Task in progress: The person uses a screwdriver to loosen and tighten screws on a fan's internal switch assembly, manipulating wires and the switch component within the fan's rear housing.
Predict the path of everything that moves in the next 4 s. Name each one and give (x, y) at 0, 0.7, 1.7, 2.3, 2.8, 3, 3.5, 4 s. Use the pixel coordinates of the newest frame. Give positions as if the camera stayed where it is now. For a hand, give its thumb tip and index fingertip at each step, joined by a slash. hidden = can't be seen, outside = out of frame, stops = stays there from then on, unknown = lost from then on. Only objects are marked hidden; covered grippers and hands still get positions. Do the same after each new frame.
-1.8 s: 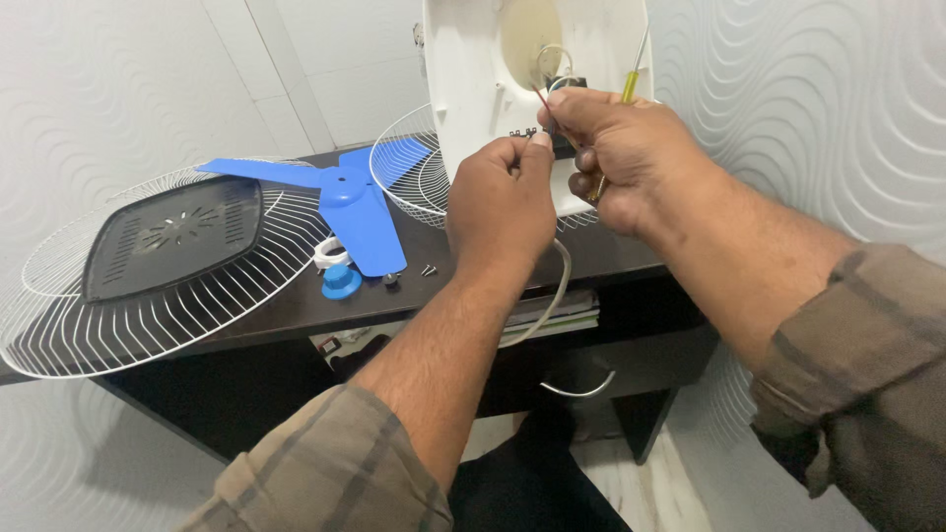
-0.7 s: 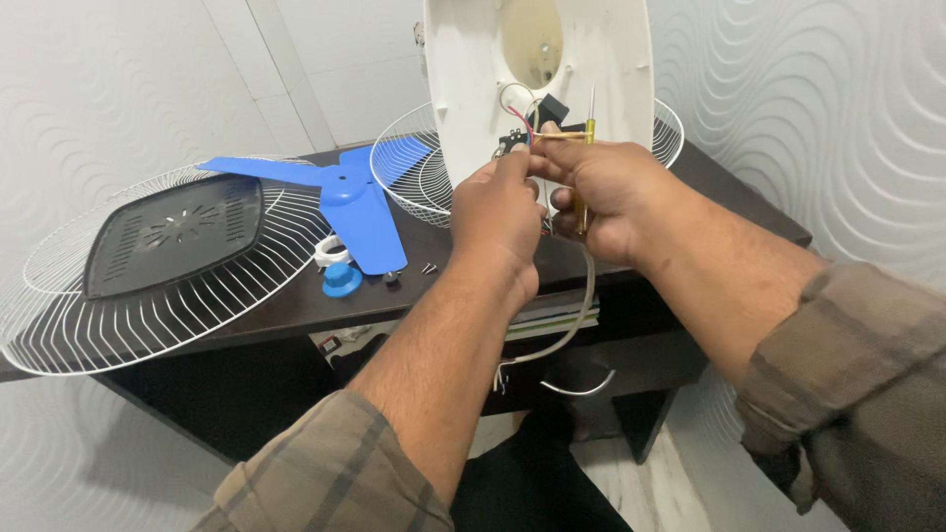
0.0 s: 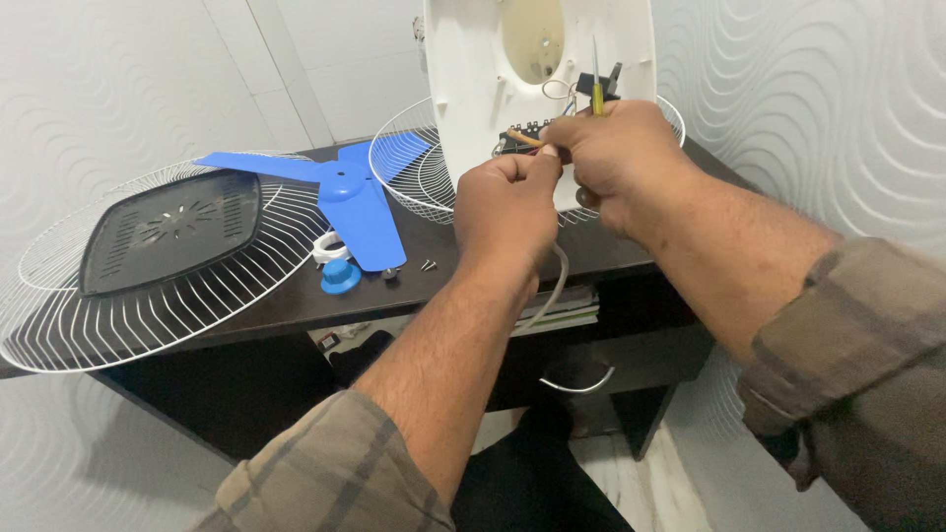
yellow-handled screwdriver: (597, 103) (602, 108) (601, 148) (600, 173) (596, 151) (606, 156) (607, 122) (613, 98)
black box capacitor: (594, 87) (592, 99) (565, 84) (571, 110) (559, 104) (561, 113) (551, 115) (560, 95)
left hand: (551, 154)/(560, 190) (554, 153)/(552, 175) (523, 143)/(547, 166) (540, 148)/(560, 184) (531, 150)/(549, 184) (543, 145)/(560, 186) (558, 152)/(567, 191) (568, 159)/(557, 178)

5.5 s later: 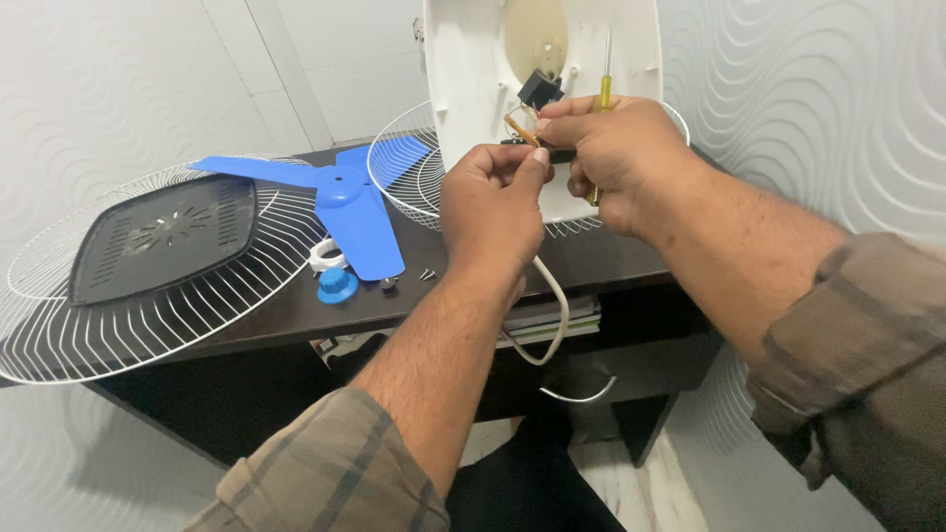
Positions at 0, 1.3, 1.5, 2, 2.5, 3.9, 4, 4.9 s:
yellow-handled screwdriver: (605, 103) (610, 127) (614, 114) (622, 74) (628, 33) (535, 82) (544, 72) (567, 74)
beige cable with coloured wires: (541, 267) (545, 261) (548, 257) (547, 245) (531, 199) (561, 212) (559, 211) (552, 197)
black box capacitor: (540, 90) (544, 89) (541, 88) (544, 77) (543, 59) (543, 54) (547, 52) (538, 70)
left hand: (543, 156)/(538, 158) (546, 152)/(548, 154) (550, 162)/(546, 148) (550, 177)/(541, 164) (561, 179)/(521, 166) (554, 155)/(547, 149) (551, 153)/(544, 141) (543, 141)/(532, 126)
right hand: (542, 125)/(543, 119) (540, 127)/(549, 131) (539, 121)/(536, 116) (541, 89)/(557, 75) (554, 62)/(577, 56) (532, 122)/(528, 121) (543, 109)/(533, 114) (567, 94)/(555, 68)

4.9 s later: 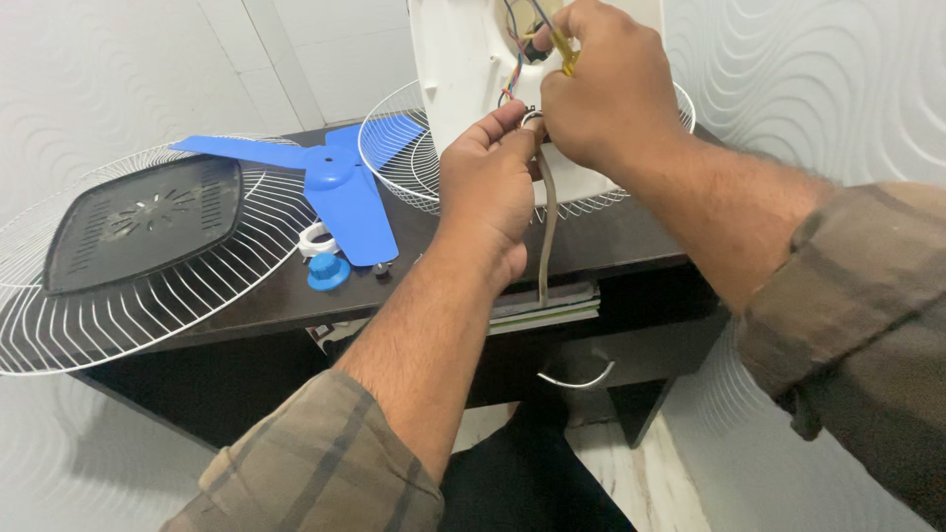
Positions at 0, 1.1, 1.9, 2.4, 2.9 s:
yellow-handled screwdriver: (565, 53) (551, 104) (591, 68) (586, 99) (563, 107)
beige cable with coloured wires: (548, 183) (534, 170) (522, 176) (494, 178) (484, 185)
left hand: (539, 125)/(528, 109) (501, 65)/(526, 67) (532, 150)/(540, 168) (481, 77)/(494, 104) (478, 98)/(486, 114)
right hand: (565, 75)/(552, 46) (509, 108)/(508, 149) (558, 46)/(536, 95) (522, 95)/(528, 117) (529, 143)/(539, 92)

